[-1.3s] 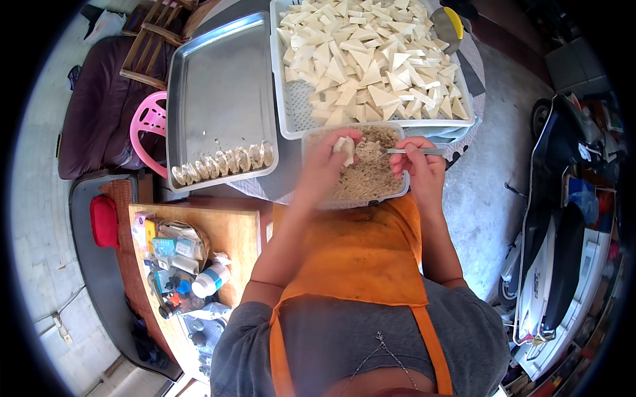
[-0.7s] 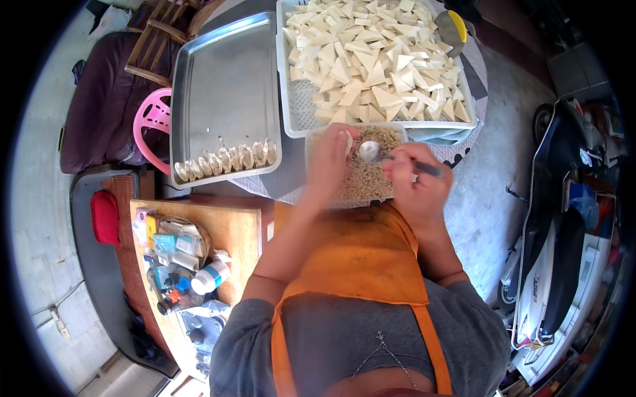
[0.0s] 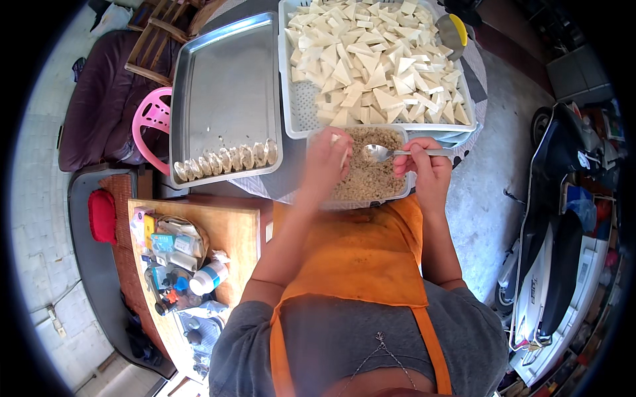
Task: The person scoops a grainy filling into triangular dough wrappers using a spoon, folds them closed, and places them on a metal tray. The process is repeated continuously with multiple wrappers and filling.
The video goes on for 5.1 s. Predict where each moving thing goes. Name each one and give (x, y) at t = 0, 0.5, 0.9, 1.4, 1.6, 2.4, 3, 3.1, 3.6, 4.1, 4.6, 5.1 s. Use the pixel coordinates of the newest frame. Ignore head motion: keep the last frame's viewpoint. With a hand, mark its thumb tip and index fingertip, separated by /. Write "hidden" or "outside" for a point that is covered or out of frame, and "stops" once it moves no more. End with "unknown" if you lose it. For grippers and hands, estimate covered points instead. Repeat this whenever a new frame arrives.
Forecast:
small metal spoon: (402, 153) (407, 153) (376, 159) (377, 151) (388, 161) (390, 160) (397, 151) (386, 156) (415, 154) (393, 166) (401, 162) (402, 162)
stuffed triangular wrapper: (342, 151) (344, 148) (337, 148) (339, 151) (334, 147) (357, 147) (334, 157) (336, 157) (344, 157) (349, 157) (341, 164) (342, 161)
left hand: (348, 142)/(350, 142) (329, 127)/(349, 135) (316, 129)/(347, 137) (311, 128)/(348, 135) (315, 125)/(338, 138) (354, 136)/(356, 132) (328, 132)/(339, 142) (317, 128)/(331, 144) (333, 130)/(357, 141) (349, 138)/(361, 144) (341, 139)/(346, 163) (333, 136)/(346, 158)
right hand: (413, 146)/(406, 148) (420, 148)/(410, 148) (379, 153)/(372, 154) (383, 148)/(375, 148) (398, 155)/(390, 156) (395, 153)/(386, 157) (401, 146)/(394, 149) (390, 150)/(385, 152) (423, 148)/(413, 149) (401, 161)/(394, 160) (407, 156)/(400, 158) (405, 157)/(399, 159)

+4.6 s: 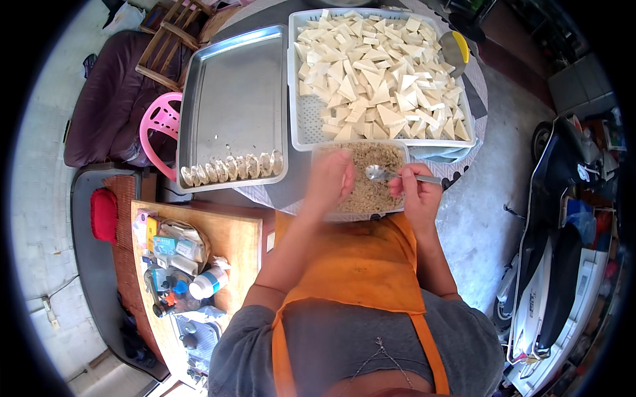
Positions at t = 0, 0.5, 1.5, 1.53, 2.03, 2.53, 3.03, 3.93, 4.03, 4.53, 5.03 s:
small metal spoon: (400, 176) (402, 176) (406, 170) (405, 170) (401, 173) (410, 169) (382, 172) (394, 171) (394, 170) (401, 168) (401, 168)
stuffed triangular wrapper: (344, 177) (345, 174) (347, 168) (343, 170) (345, 173) (346, 176) (345, 161) (273, 149) (275, 130) (273, 141) (273, 141)
left hand: (344, 152)/(348, 176) (337, 149)/(348, 171) (346, 148)/(357, 160) (344, 145)/(357, 159) (337, 147)/(346, 173) (339, 149)/(360, 159) (329, 141)/(352, 149) (277, 135)/(278, 131) (278, 130)/(279, 123) (354, 178)/(358, 159) (349, 171)/(353, 148)
right hand: (407, 171)/(400, 172) (405, 171)/(399, 173) (419, 163)/(409, 165) (418, 163)/(408, 166) (414, 166)/(405, 168) (424, 163)/(413, 164) (396, 166)/(387, 167) (399, 174)/(397, 171) (401, 174)/(399, 166) (438, 50)/(439, 56) (382, 14)/(408, 8)

